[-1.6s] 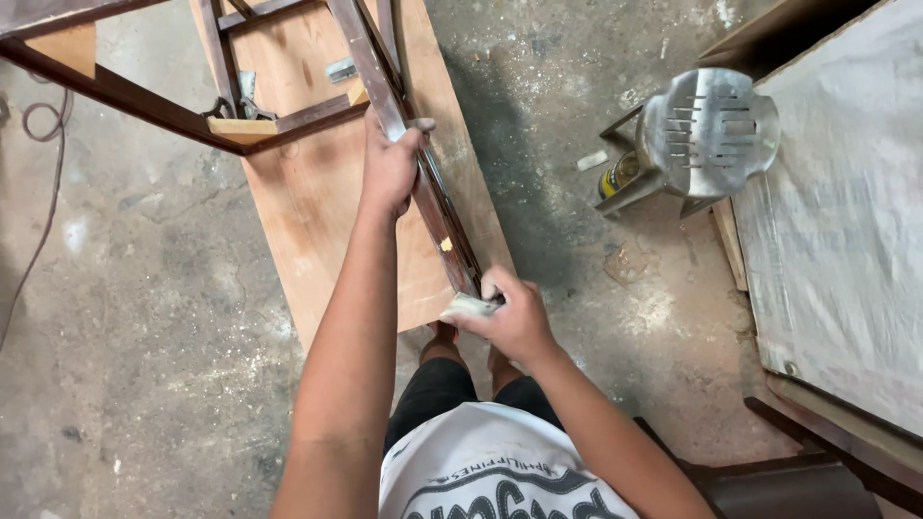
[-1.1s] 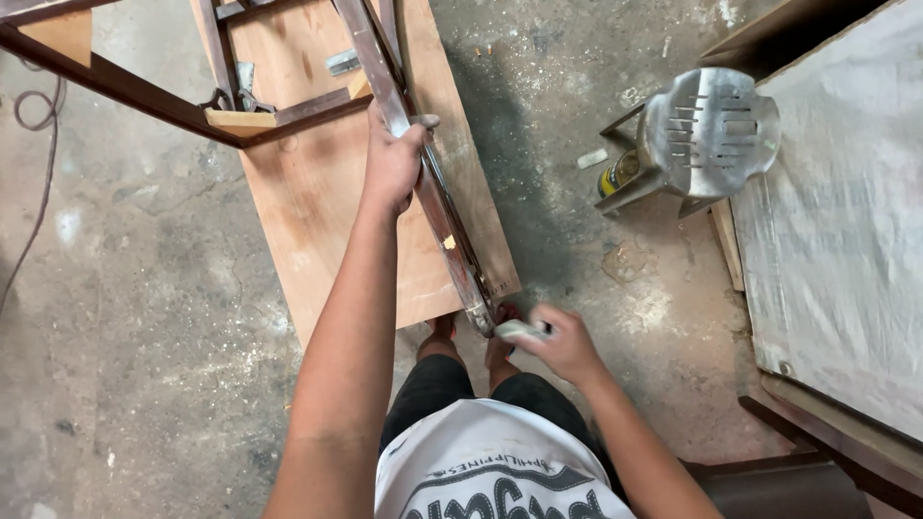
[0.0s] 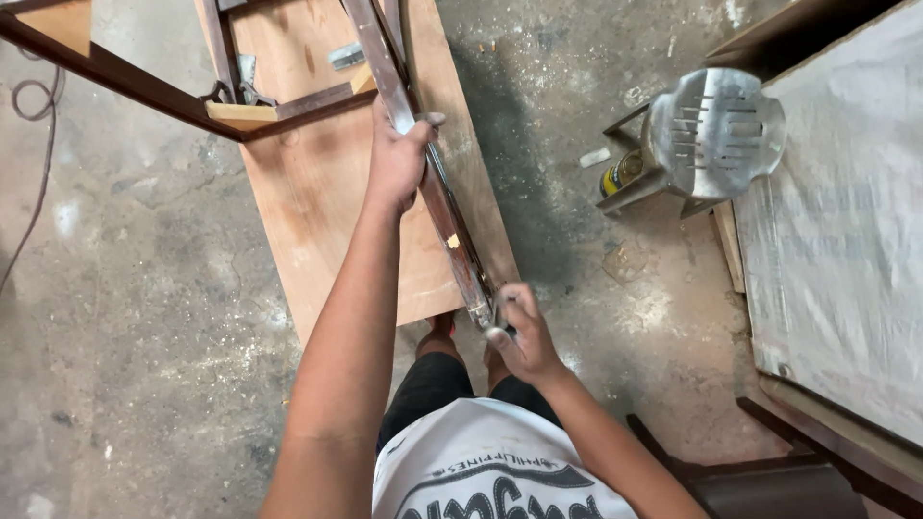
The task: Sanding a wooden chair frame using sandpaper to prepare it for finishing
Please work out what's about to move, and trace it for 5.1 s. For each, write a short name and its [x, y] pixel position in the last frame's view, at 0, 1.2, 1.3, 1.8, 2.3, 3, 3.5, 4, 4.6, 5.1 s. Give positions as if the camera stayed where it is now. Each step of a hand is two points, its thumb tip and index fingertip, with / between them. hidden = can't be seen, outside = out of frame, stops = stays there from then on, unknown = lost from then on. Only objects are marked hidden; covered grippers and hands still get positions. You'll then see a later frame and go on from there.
folded gray sandpaper: [500, 326] [500, 303] [516, 329] [509, 295] [522, 315] [493, 307] [488, 310] [484, 310] [491, 304] [503, 328]
right hand: [495, 334]/[492, 312] [486, 309]/[517, 316] [503, 349]/[533, 339] [487, 308]/[519, 295] [518, 315]/[539, 307] [472, 319]/[506, 296] [466, 326]/[496, 294] [464, 324]/[497, 297] [474, 302]/[514, 285] [478, 326]/[512, 327]

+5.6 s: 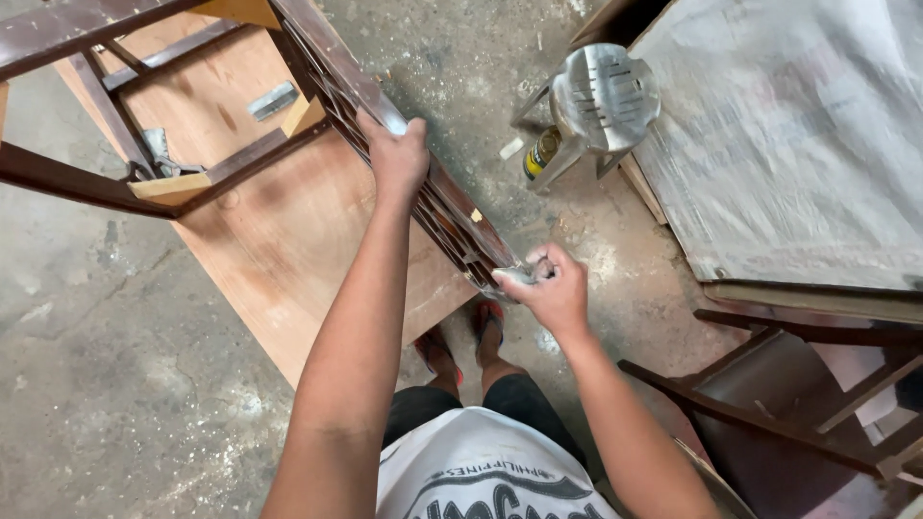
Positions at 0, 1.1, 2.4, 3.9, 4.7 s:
folded gray sandpaper: [525, 272] [527, 283] [527, 288] [570, 322] [545, 286]
right hand: [501, 277]/[532, 262] [505, 292]/[537, 269] [508, 284]/[541, 296] [562, 303]/[563, 295] [519, 288]/[543, 288]

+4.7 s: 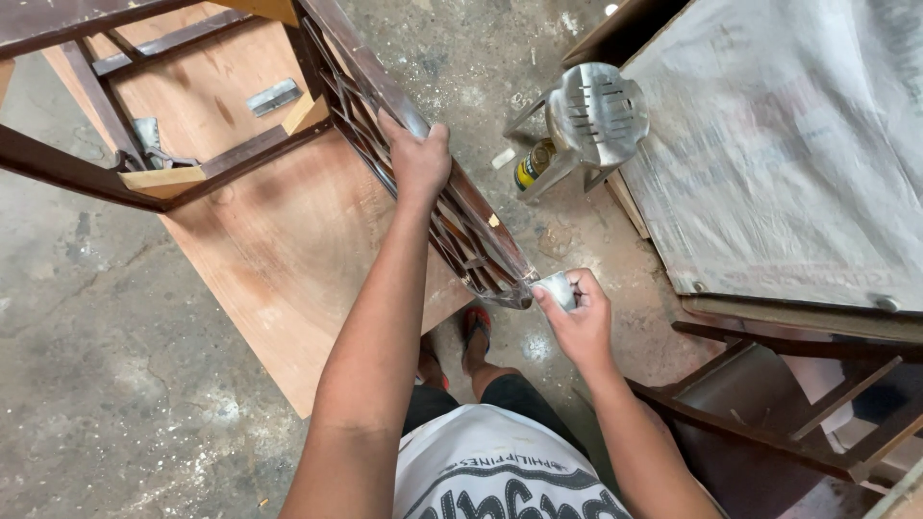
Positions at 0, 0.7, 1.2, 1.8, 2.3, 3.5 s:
folded gray sandpaper: [557, 290] [545, 291] [543, 289] [538, 285] [535, 280] [660, 318]
left hand: [441, 133]/[381, 110] [446, 133]/[386, 106] [448, 135]/[385, 109] [444, 132]/[386, 108] [449, 131]/[385, 107] [544, 263]/[453, 235]
right hand: [531, 291]/[555, 292] [525, 288]/[554, 300] [523, 284]/[551, 297] [519, 285]/[549, 281] [521, 292]/[545, 267] [640, 309]/[655, 310]

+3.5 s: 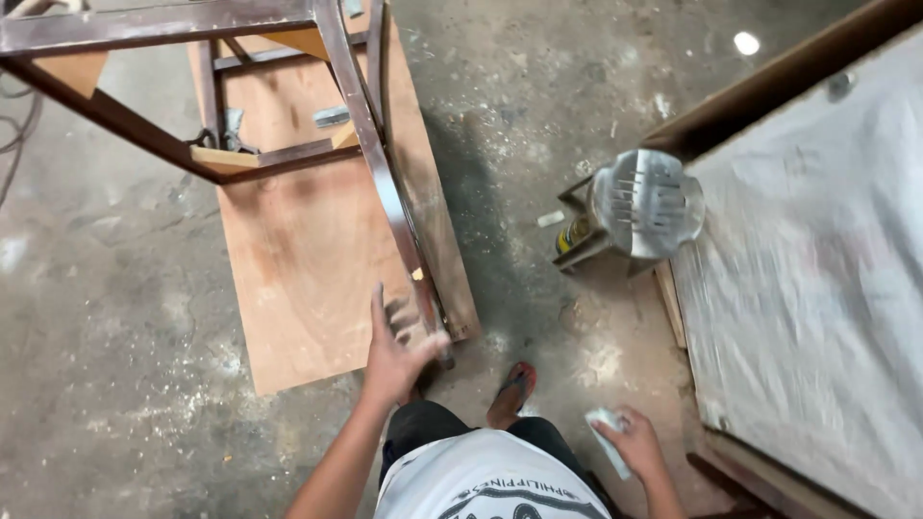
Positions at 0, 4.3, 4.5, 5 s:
folded gray sandpaper: [610, 438] [466, 202] [423, 159] [399, 127]
left hand: [445, 338]/[379, 283] [470, 231]/[450, 242] [460, 224]/[446, 224] [367, 247]/[356, 290]
right hand: [592, 421]/[609, 428] [472, 206]/[464, 205] [439, 162]/[425, 158] [412, 135]/[387, 133]

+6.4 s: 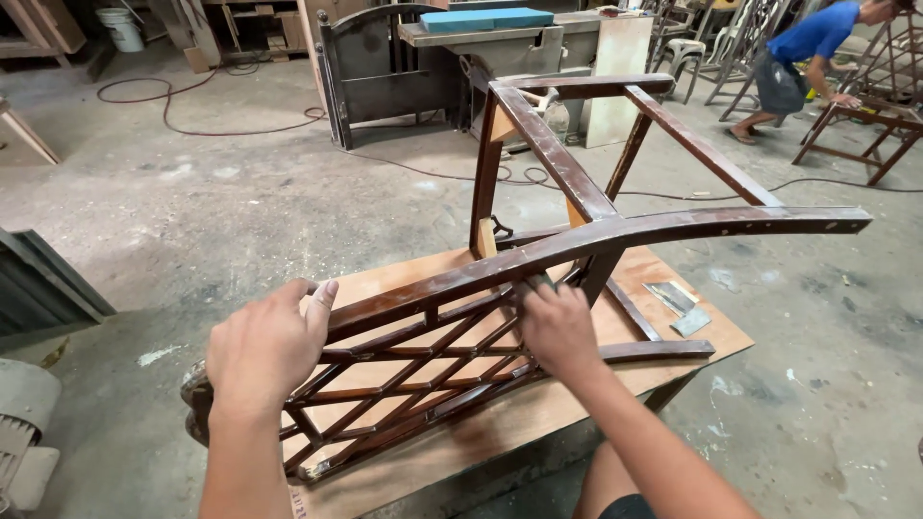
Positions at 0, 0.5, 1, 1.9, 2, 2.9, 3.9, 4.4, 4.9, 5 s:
folded gray sandpaper: [531, 287] [536, 287] [456, 339] [457, 334] [482, 327] [501, 317] [576, 315] [528, 312] [522, 318] [527, 322]
right hand: [530, 318]/[530, 315] [530, 309]/[520, 291] [445, 378]/[447, 320] [437, 373]/[430, 338] [470, 353]/[469, 310] [498, 356]/[502, 329] [585, 334]/[573, 295] [530, 329]/[507, 293] [523, 334]/[504, 306] [526, 335]/[518, 302]

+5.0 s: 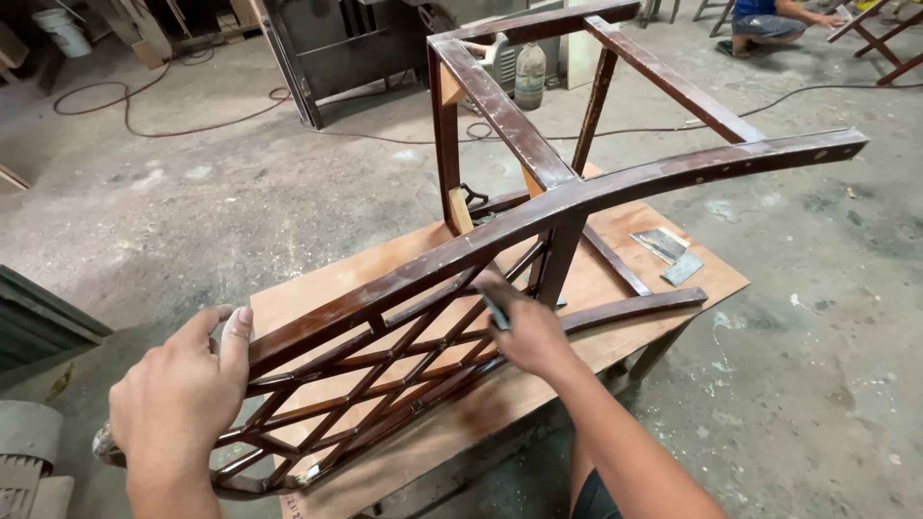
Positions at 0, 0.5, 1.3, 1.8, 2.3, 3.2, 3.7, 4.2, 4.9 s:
folded gray sandpaper: [493, 307] [479, 318] [514, 267] [513, 271] [507, 269] [530, 254] [530, 264] [409, 360] [432, 334]
right hand: [493, 321]/[482, 286] [463, 326]/[470, 286] [535, 310]/[516, 271] [533, 307]/[505, 273] [524, 303]/[501, 273] [527, 281]/[520, 261] [531, 286]/[512, 252] [446, 406]/[405, 380] [425, 357]/[417, 340]

